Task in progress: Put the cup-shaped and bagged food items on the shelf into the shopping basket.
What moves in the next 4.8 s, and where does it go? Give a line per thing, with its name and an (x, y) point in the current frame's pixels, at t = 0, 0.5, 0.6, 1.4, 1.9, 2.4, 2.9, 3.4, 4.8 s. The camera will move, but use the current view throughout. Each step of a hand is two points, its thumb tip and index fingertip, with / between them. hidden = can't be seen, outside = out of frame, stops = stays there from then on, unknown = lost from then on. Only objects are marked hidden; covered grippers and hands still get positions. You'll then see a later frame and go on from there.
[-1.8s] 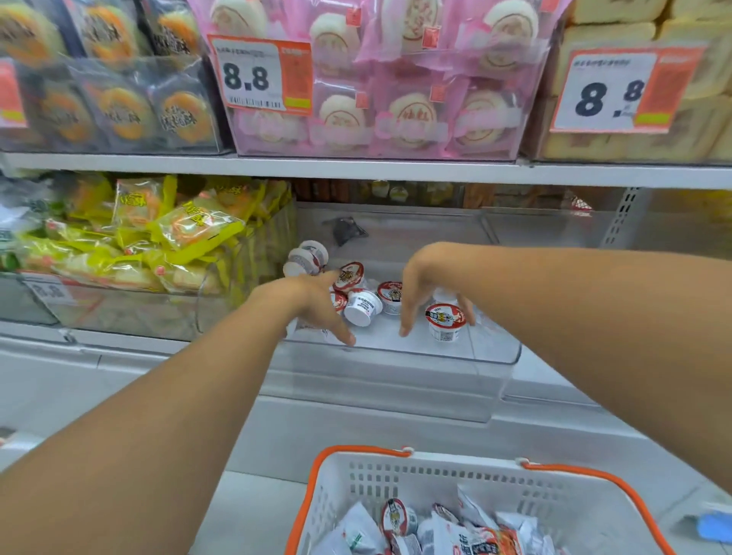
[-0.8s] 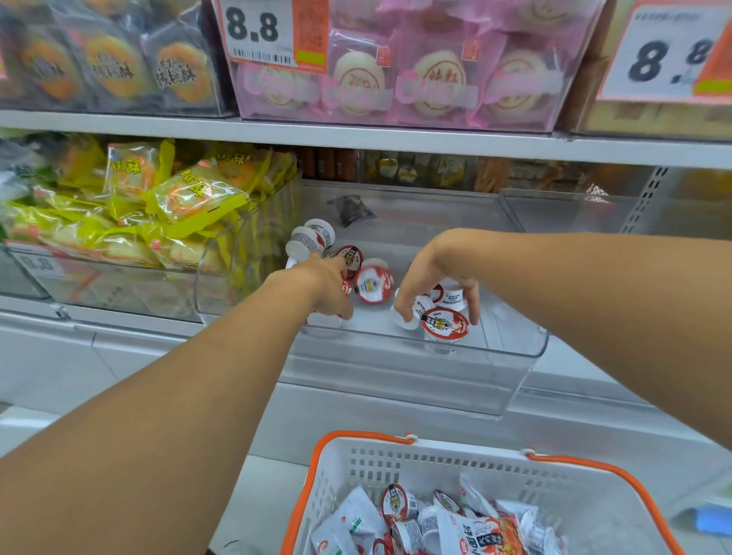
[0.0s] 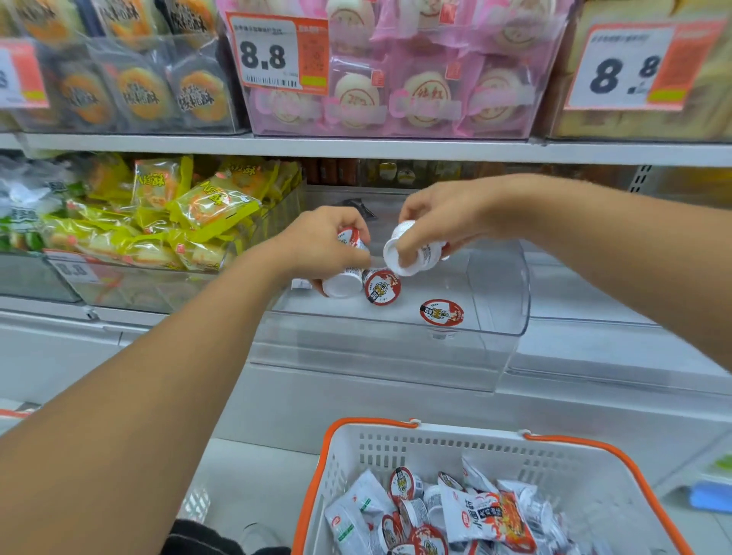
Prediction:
bunch of small white cups with red lids: (344, 266) (441, 466) (450, 485) hidden hidden hidden hidden hidden hidden
bunch of small white cups with red lids: (413, 249) outside outside hidden hidden hidden hidden hidden hidden
bunch of small white cups with red lids: (313, 253) (313, 253) (313, 253) (313, 253) (315, 263) (320, 287) (352, 258) (420, 553) hidden
bunch of small white cups with red lids: hidden (349, 266) (349, 266) (349, 266) (348, 265) (376, 288) (400, 246) outside hidden
small white cup with red lid: hidden hidden hidden hidden hidden hidden (352, 298) (352, 298) (291, 320)
bunch of small white cups with red lids: hidden hidden hidden hidden hidden (430, 308) (430, 308) (430, 308) (349, 266)
left hand: (374, 257)/(368, 245) (453, 520)/(477, 474) (456, 531)/(483, 482) (343, 283)/(317, 252) (317, 292)/(310, 273) (313, 307)/(341, 274) (343, 272)/(363, 242) (399, 531)/(419, 515) (310, 332)/(309, 317)
right hand: (398, 261)/(398, 240) outside/(513, 525) outside/(512, 530) (375, 324)/(392, 286) (337, 289)/(358, 266) (374, 306)/(379, 286) (393, 264)/(387, 240) outside/(505, 546) (324, 273)/(330, 255)

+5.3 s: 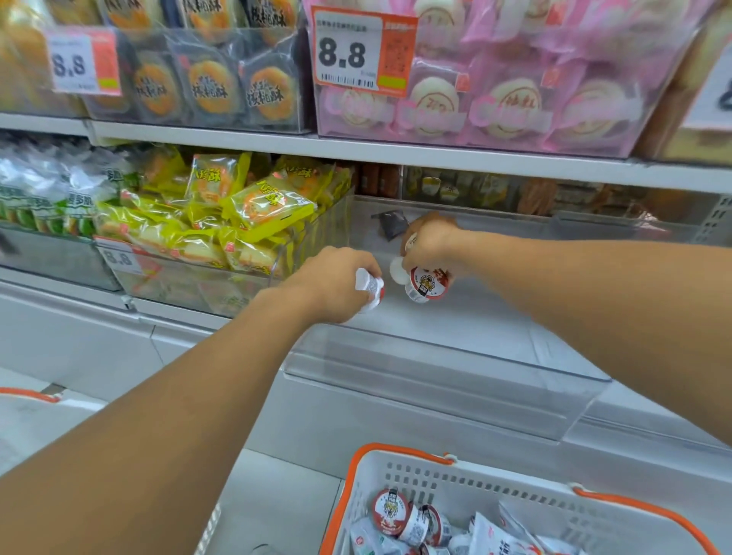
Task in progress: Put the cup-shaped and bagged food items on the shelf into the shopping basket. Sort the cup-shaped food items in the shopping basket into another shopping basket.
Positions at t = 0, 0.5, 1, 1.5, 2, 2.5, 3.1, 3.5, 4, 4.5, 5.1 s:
white shopping basket with orange handles: (509, 515) (509, 515) (509, 515) outside outside outside outside stops
white shopping basket with orange handles: (34, 429) (34, 429) (34, 429) (34, 429) (34, 429) (34, 429) outside outside outside stops
small white cup with red lid: (368, 288) (605, 463) outside hidden hidden hidden hidden hidden hidden hidden hidden
bunch of small white cups with red lids: (421, 278) (682, 515) outside hidden hidden hidden hidden hidden hidden hidden hidden
left hand: (373, 291)/(380, 277) (579, 449)/(596, 414) outside/(454, 529) outside outside outside outside outside outside outside outside
right hand: (404, 265)/(416, 253) outside/(694, 518) outside outside (380, 536)/outside (494, 534)/(498, 542) outside outside outside outside outside

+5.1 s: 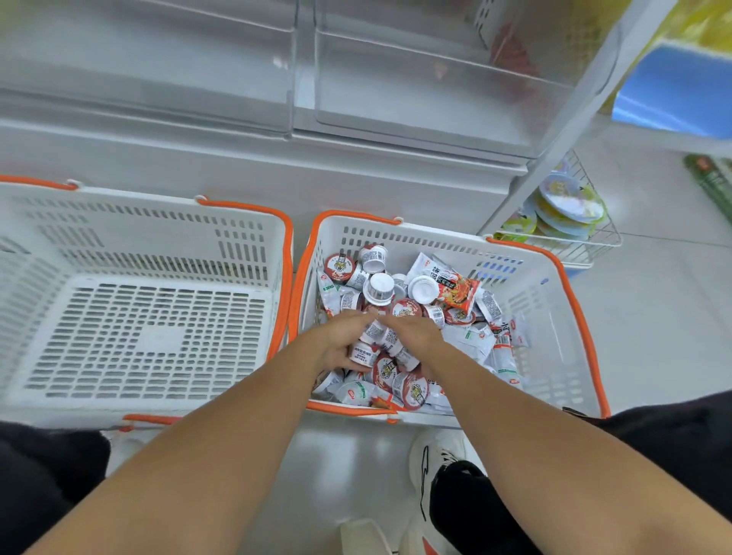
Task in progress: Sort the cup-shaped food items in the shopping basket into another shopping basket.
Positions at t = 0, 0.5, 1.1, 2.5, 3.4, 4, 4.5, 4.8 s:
bunch of small white cups with red lids: (380, 341) (331, 239) (179, 337) (186, 310) (186, 310) (186, 310) hidden hidden
bunch of small white cups with red lids: hidden hidden hidden (373, 334) (381, 338) (365, 298) (199, 223) hidden
bunch of small white cups with red lids: hidden hidden hidden (415, 296) (416, 309) (392, 345) (256, 250) (188, 342)
left hand: (382, 312)/(376, 320) (315, 168)/(321, 192) (165, 308)/(170, 320) (391, 381)/(384, 362) (393, 352)/(387, 328) (378, 300)/(374, 282) (211, 221)/(204, 213) unknown
right hand: (377, 312)/(390, 321) (347, 222)/(337, 244) (193, 320)/(176, 338) (396, 326)/(421, 301) (401, 332)/(410, 296) (390, 371)/(397, 331) (226, 263)/(224, 236) (150, 328)/(181, 327)

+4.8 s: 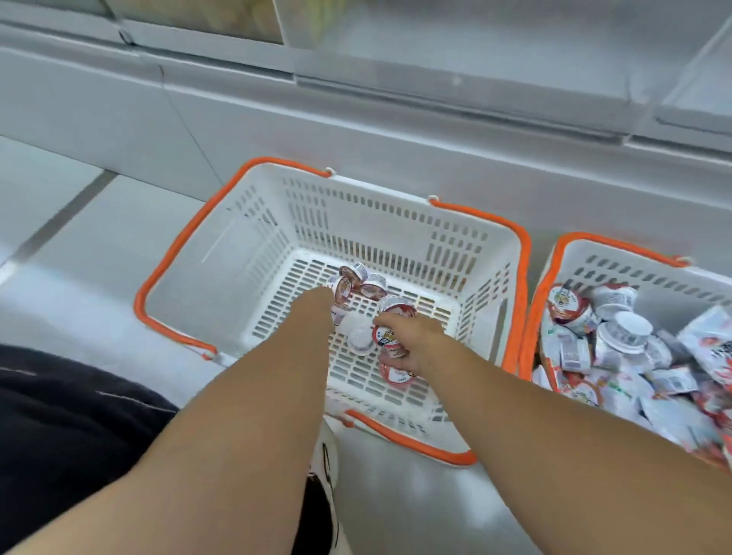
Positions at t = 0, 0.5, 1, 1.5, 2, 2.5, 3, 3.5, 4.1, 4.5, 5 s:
bunch of small white cups with red lids: hidden (639, 325) (647, 333) (641, 332) (654, 333) (689, 342) (716, 355) outside (439, 316) (366, 339) hidden
bunch of small white cups with red lids: hidden hidden hidden hidden hidden (601, 330) (611, 348) (627, 338) (366, 274) (341, 304) hidden
right hand: (367, 321)/(386, 325) (629, 256)/(620, 247) (610, 374)/(647, 299) (630, 365)/(660, 332) (653, 334)/(643, 312) (673, 329)/(657, 336) (697, 326)/(679, 339) outside/(719, 292) (408, 293)/(416, 301) (370, 321)/(361, 331) (678, 336)/(696, 347)

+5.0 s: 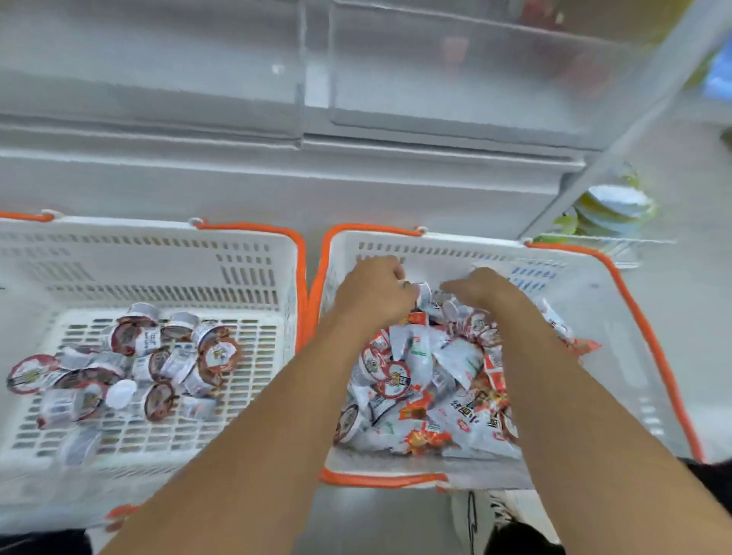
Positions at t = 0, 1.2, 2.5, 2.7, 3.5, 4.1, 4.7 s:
bunch of small white cups with red lids: (440, 307) (412, 288) hidden hidden hidden hidden hidden
bunch of small white cups with red lids: hidden (387, 371) (387, 371) (398, 371) (402, 372) (399, 400) (427, 394)
bunch of small white cups with red lids: hidden hidden hidden hidden (507, 420) (516, 422) (543, 420)
left hand: (410, 282)/(402, 281) (422, 272)/(401, 265) (410, 358)/(410, 318) (376, 392)/(402, 321) (417, 385)/(400, 316) (410, 416)/(421, 400) (439, 403)/(448, 386)
right hand: (440, 291)/(457, 295) (424, 277)/(417, 285) (432, 388)/(431, 365) (438, 397)/(441, 360) (518, 456)/(500, 409) (504, 455)/(511, 433) (538, 438)/(523, 394)

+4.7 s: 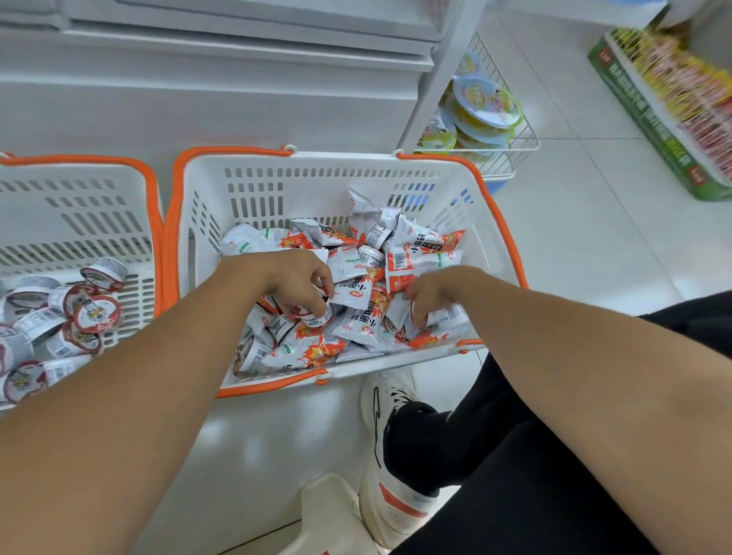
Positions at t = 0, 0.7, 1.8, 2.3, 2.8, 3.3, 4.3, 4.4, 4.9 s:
bunch of small white cups with red lids: (311, 309) (269, 310) hidden hidden hidden hidden hidden hidden hidden
small white cup with red lid: hidden (255, 353) (255, 353) (255, 353) (282, 339) (245, 325) hidden hidden hidden
left hand: (323, 314)/(332, 299) (293, 297)/(293, 297) outside (266, 329)/(244, 323) (272, 366)/(267, 348) (245, 313)/(264, 307) outside (122, 172)/(121, 161) (281, 244)/(275, 229)
right hand: (417, 329)/(409, 297) (390, 326)/(369, 322) (98, 198)/(84, 205) (322, 349)/(333, 322) (292, 340)/(298, 329) (285, 361)/(288, 337) (89, 224)/(98, 231) (242, 202)/(259, 206) (298, 330)/(280, 297)

